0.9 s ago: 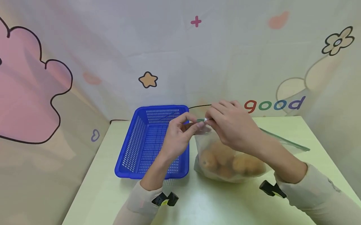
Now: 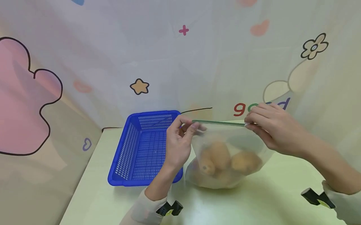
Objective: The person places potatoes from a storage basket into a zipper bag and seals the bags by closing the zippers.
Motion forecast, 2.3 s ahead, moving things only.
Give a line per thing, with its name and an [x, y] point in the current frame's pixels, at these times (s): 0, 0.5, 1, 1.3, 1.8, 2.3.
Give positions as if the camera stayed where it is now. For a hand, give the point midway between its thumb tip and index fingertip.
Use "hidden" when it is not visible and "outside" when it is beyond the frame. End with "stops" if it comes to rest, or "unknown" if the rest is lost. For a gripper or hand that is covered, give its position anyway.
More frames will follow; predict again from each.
left hand: [199, 125] [192, 123] [186, 121] [190, 124] [204, 158] unknown
right hand: [243, 126] [264, 128] [274, 129] [274, 127] [263, 129] unknown

